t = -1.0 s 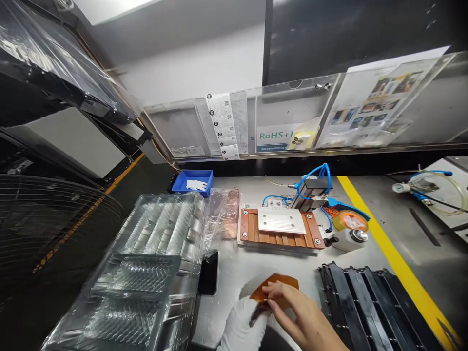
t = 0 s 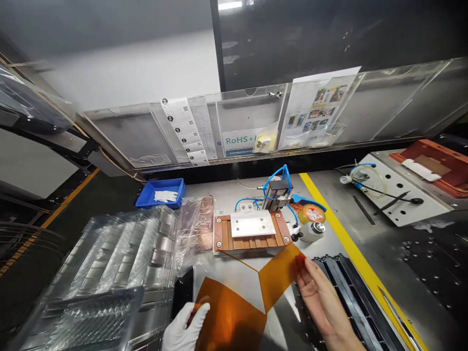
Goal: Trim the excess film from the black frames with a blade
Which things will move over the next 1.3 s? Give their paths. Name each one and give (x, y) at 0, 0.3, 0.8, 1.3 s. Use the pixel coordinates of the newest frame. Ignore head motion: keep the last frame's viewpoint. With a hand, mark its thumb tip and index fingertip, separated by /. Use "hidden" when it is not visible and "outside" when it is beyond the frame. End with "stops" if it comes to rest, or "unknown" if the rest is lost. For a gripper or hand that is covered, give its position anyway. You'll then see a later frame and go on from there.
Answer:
large amber film sheet: (229, 319) (221, 312) (216, 280) (216, 280)
amber film piece: (280, 276) (301, 257) (268, 284) (261, 241)
right hand: (305, 260)/(303, 261) (311, 246)/(310, 248) (252, 267)/(259, 268) (281, 235)/(283, 245)

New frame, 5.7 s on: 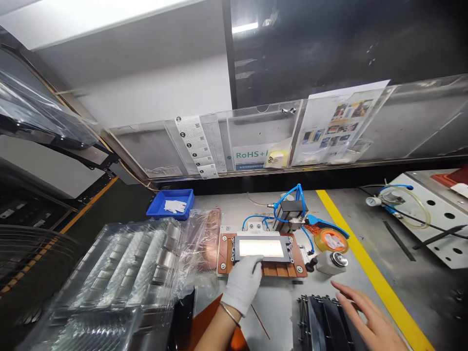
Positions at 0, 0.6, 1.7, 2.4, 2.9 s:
black plastic frame: (262, 249) (262, 248) (264, 328) (264, 324) (267, 331)
left hand: (265, 270)/(265, 258) (243, 253)/(236, 238) (219, 299)/(222, 287) (268, 349)/outside (224, 321)/(231, 318)
right hand: (332, 294)/(324, 282) (306, 266)/(303, 263) (306, 340)/(290, 322) (293, 347)/(284, 323) (298, 350)/(288, 328)

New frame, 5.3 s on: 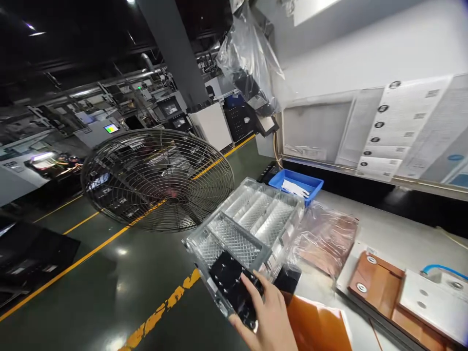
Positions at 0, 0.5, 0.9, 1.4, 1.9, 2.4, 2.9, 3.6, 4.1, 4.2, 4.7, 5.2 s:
large amber film sheet: (318, 327) (310, 335) (311, 350) outside outside outside outside (376, 344) stops
black plastic frame: (235, 288) (220, 257) (220, 257) (220, 257) (220, 257) (220, 257) (220, 257) hidden hidden hidden hidden hidden

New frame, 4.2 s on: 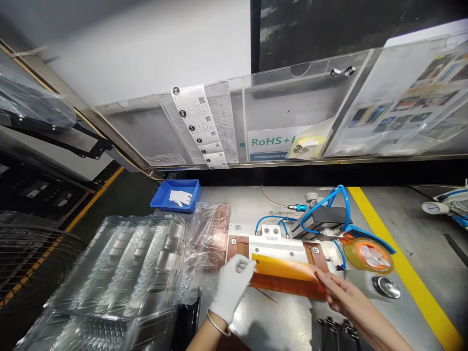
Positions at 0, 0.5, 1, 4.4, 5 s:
amber film piece: (287, 276) (280, 261) (279, 262) hidden hidden
left hand: (253, 262)/(251, 270) (248, 253)/(245, 259) (249, 254)/(244, 260) (287, 300)/(287, 292) (271, 277)/(260, 247)
right hand: (314, 270)/(325, 292) (301, 250)/(314, 269) (301, 252)/(315, 271) (354, 327)/(344, 300) (343, 300)/(335, 291)

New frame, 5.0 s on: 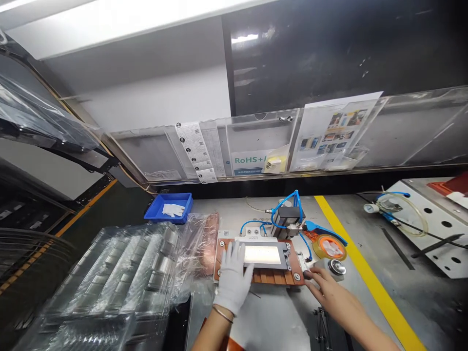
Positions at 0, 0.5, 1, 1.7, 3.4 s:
black plastic frame: (262, 254) (259, 267) (262, 337) (265, 342) (246, 341)
left hand: (251, 266)/(243, 244) (237, 268)/(235, 267) (217, 310)/(218, 298) (237, 338)/(245, 336) outside/(275, 345)
right hand: (305, 278)/(303, 276) (288, 269)/(284, 269) (304, 347)/(289, 320) outside/(280, 333) outside/(265, 336)

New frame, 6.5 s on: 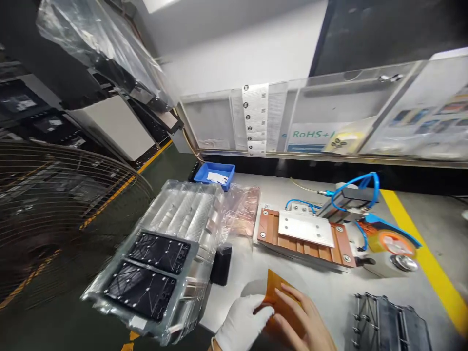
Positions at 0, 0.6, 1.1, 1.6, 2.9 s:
large amber film sheet: (284, 307) (286, 329) (296, 323) (286, 328) (247, 320)
left hand: (270, 310)/(278, 307) (291, 309)/(295, 308) (283, 325)/(286, 320) (293, 315)/(295, 310) (250, 296)/(251, 290)
right hand: (278, 319)/(273, 293) (296, 302)/(287, 300) (334, 287)/(309, 286) (295, 310)/(287, 300) (336, 271)/(335, 269)

